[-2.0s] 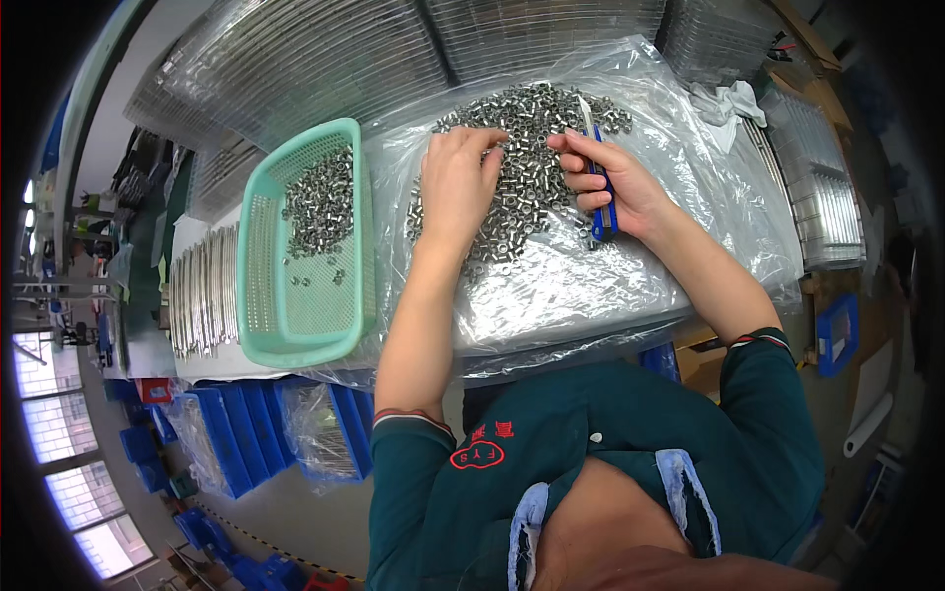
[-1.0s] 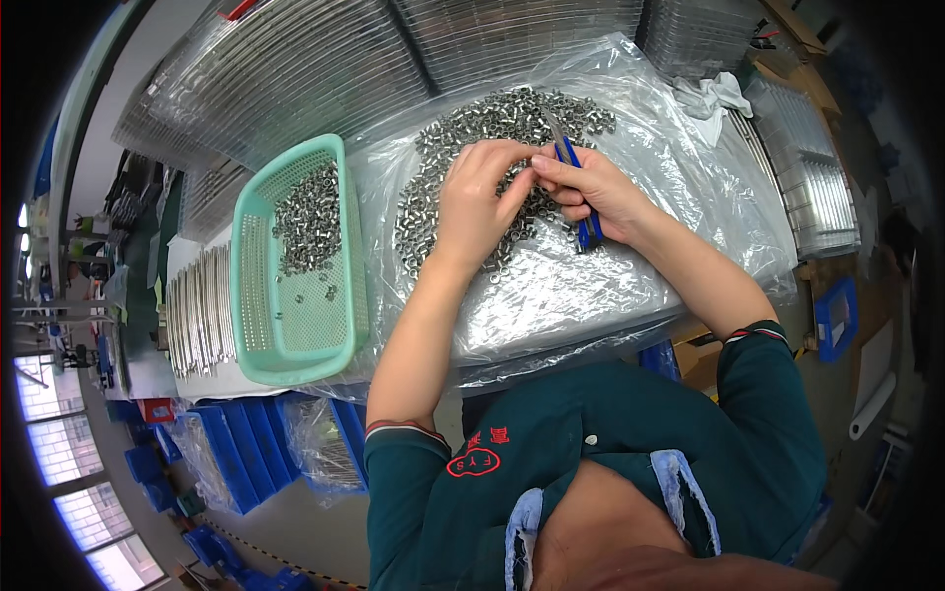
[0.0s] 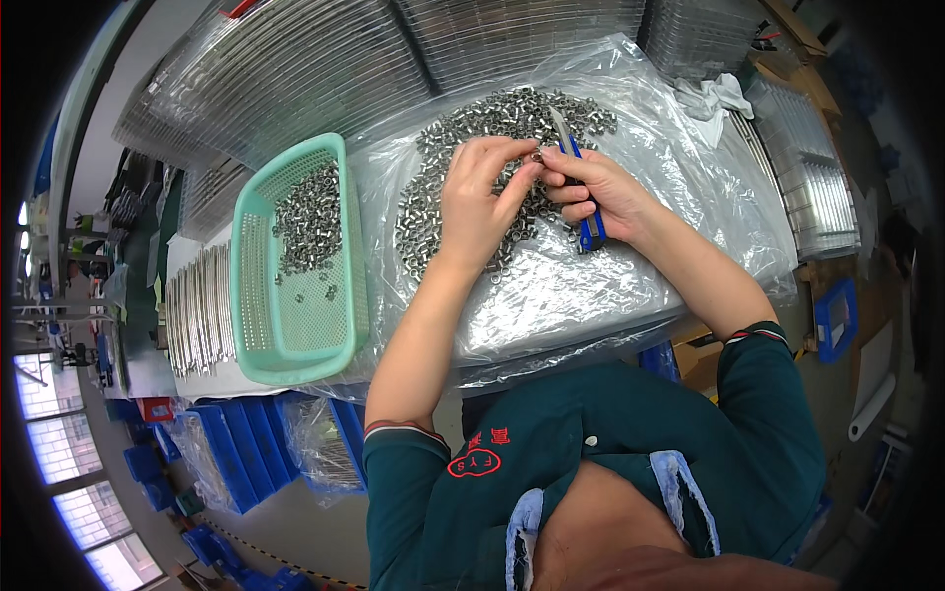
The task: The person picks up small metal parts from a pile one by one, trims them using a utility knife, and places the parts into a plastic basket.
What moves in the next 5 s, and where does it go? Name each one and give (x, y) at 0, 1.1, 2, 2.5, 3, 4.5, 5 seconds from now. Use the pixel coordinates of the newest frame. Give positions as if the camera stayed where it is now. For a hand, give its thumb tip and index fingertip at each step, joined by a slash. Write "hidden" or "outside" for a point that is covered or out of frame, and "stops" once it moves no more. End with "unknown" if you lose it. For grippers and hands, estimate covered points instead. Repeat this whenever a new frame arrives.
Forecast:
small metal ring: hidden hidden hidden (511, 151) (531, 155) stops
left hand: (532, 167)/(529, 146) (534, 170)/(528, 150) (442, 128)/(447, 117) (516, 168)/(506, 157) (522, 165)/(516, 121) (526, 165)/(529, 148) unknown
right hand: (547, 149)/(551, 167) (547, 150)/(545, 165) (553, 138)/(531, 155) (562, 130)/(548, 149) (546, 149)/(539, 165) stops

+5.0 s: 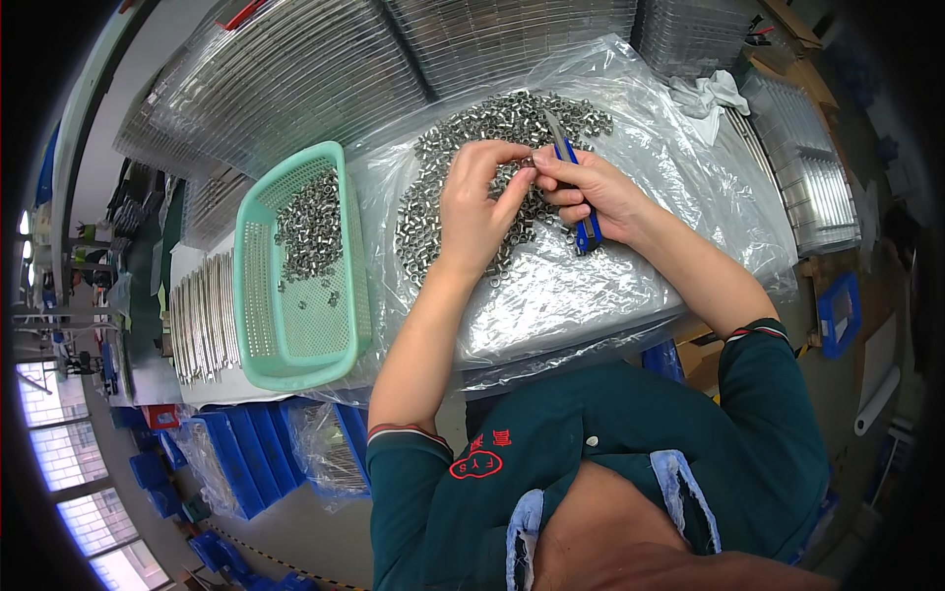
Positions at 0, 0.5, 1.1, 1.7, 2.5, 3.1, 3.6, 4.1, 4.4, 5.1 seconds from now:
blue utility knife: (576, 186) (578, 184) (579, 184) (590, 164) (580, 177) stops
right hand: (541, 156)/(540, 164) (542, 152)/(535, 170) (543, 153)/(521, 164) (575, 118)/(550, 133) (548, 141)/(546, 157) (548, 141)/(528, 161) (544, 150)/(546, 166) (544, 152)/(546, 165) (544, 150)/(545, 161) (543, 150)/(535, 166)

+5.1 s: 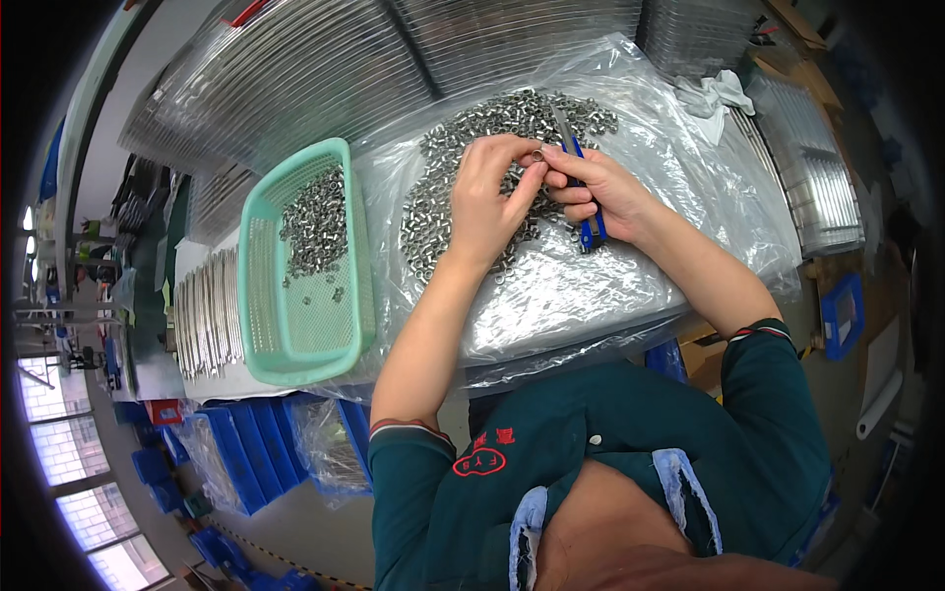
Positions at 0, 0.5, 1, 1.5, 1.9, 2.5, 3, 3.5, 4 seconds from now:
blue utility knife: (583, 180) (588, 174) (593, 167) (583, 179) (583, 179) (582, 181) (584, 179) (584, 180) (578, 143)
small metal ring: hidden hidden hidden (522, 151) (533, 155) (541, 153) (539, 155) (539, 155) (502, 138)
left hand: (536, 166)/(531, 145) (391, 129)/(406, 116) (492, 167)/(485, 144) (514, 159)/(510, 146) (529, 165)/(526, 149) (500, 151)/(496, 143) (532, 164)/(528, 153) (534, 164)/(527, 150) (503, 147)/(498, 129)
right hand: (549, 148)/(540, 164) (561, 132)/(534, 148) (578, 118)/(553, 131) (553, 144)/(538, 158) (548, 148)/(550, 164) (553, 143)/(533, 165) (552, 150)/(553, 163) (551, 152)/(549, 161) (565, 147)/(555, 129)

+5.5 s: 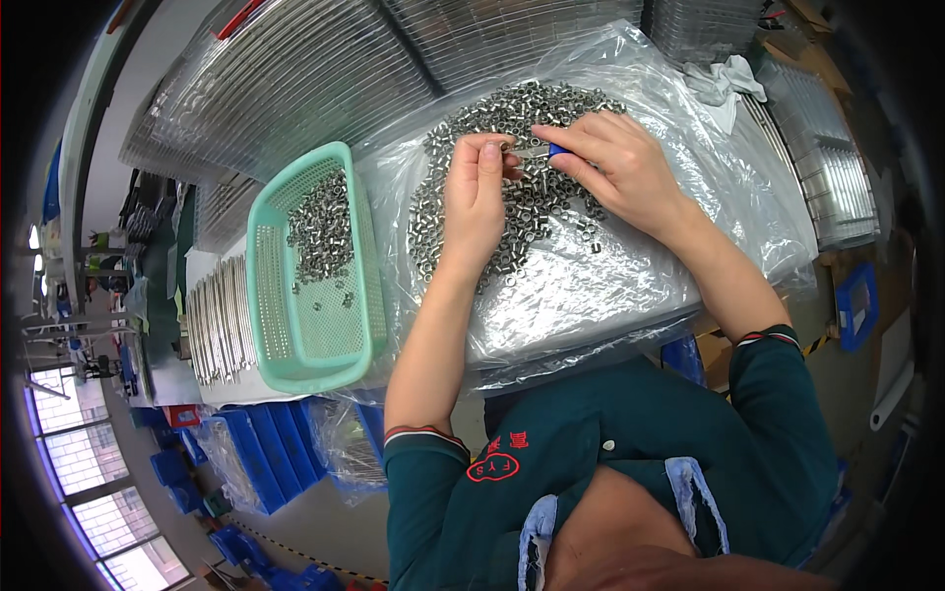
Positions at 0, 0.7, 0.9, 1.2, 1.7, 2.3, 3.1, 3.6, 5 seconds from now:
blue utility knife: (576, 149) (576, 144) (574, 144) (574, 154) (574, 153) (587, 139) (576, 162) (573, 190) (594, 181)
small metal ring: (505, 148) (506, 152) (503, 153) (505, 158) (505, 161) (508, 161) (512, 152) (509, 145) (547, 157)
left hand: (491, 143)/(510, 143) (494, 148)/(510, 153) (488, 146)/(510, 152) (492, 146)/(508, 155) (494, 148)/(512, 164) (499, 145)/(519, 165) (499, 152)/(509, 140) (501, 150)/(504, 135) (538, 170)/(535, 146)
right hand: (564, 160)/(544, 130) (561, 160)/(546, 129) (561, 161)/(546, 129) (562, 165)/(540, 135) (559, 172)/(543, 143) (567, 158)/(548, 127) (566, 159)/(552, 145) (556, 163)/(538, 176) (558, 155)/(557, 167)

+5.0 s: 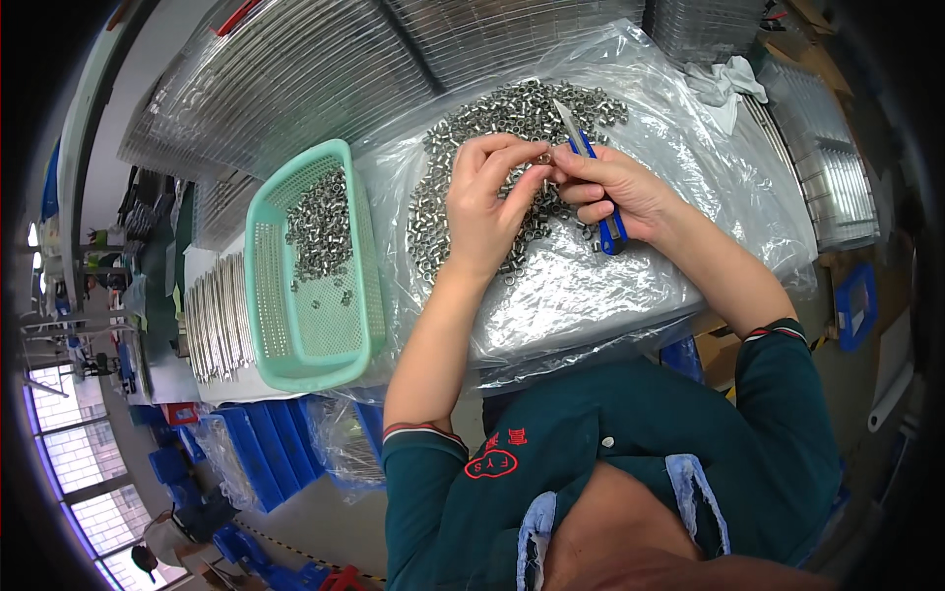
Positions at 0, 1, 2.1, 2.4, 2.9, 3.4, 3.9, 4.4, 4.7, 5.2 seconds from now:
left hand: (539, 169)/(537, 144) (542, 169)/(535, 147) (499, 160)/(492, 147) (529, 163)/(525, 127) (540, 167)/(523, 120) (509, 153)/(508, 151) (540, 164)/(537, 145) (539, 164)/(535, 144) (544, 166)/(531, 141) (346, 162)/(375, 129)
right hand: (560, 153)/(558, 165) (561, 153)/(554, 159) (565, 138)/(540, 147) (556, 149)/(545, 160) (557, 149)/(557, 166) (561, 138)/(536, 162) (558, 148)/(561, 163) (558, 150)/(549, 159) (558, 149)/(536, 158) (564, 136)/(539, 152)

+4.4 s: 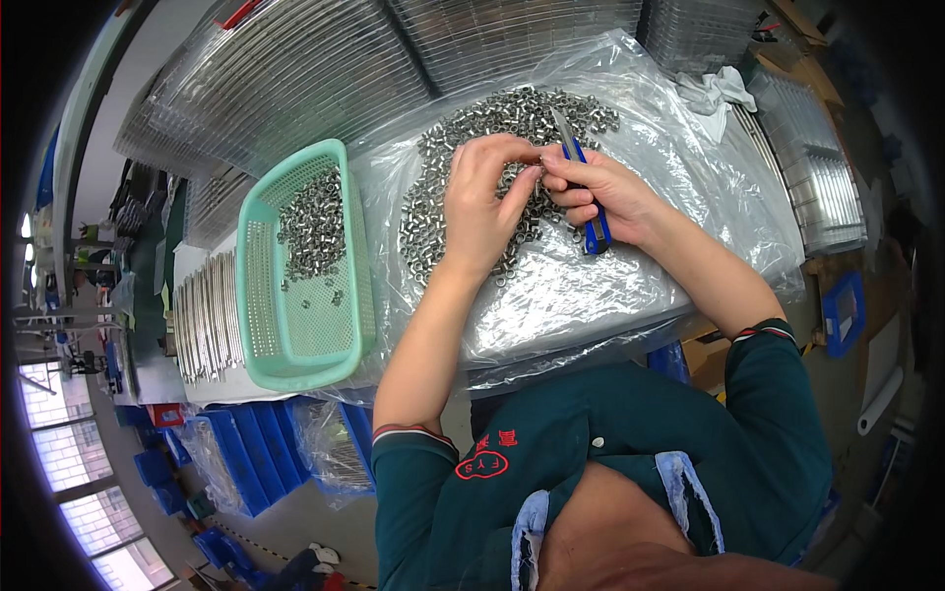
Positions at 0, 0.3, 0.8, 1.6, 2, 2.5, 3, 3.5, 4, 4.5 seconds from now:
blue utility knife: (585, 183) (586, 182) (588, 179) (605, 163) (602, 162) (585, 179) stops
left hand: (531, 168)/(528, 148) (535, 170)/(524, 145) (342, 161)/(372, 130) (515, 162)/(510, 134) (519, 162)/(513, 146) (528, 151)/(518, 139) (535, 162)/(531, 147) stops
right hand: (550, 154)/(541, 164) (550, 154)/(528, 162) (556, 141)/(531, 157) (602, 100)/(580, 128) (595, 102)/(570, 127) (555, 137)/(547, 155) (550, 150)/(552, 163) (550, 148)/(552, 160) (551, 147)/(554, 161) (553, 143)/(545, 162)

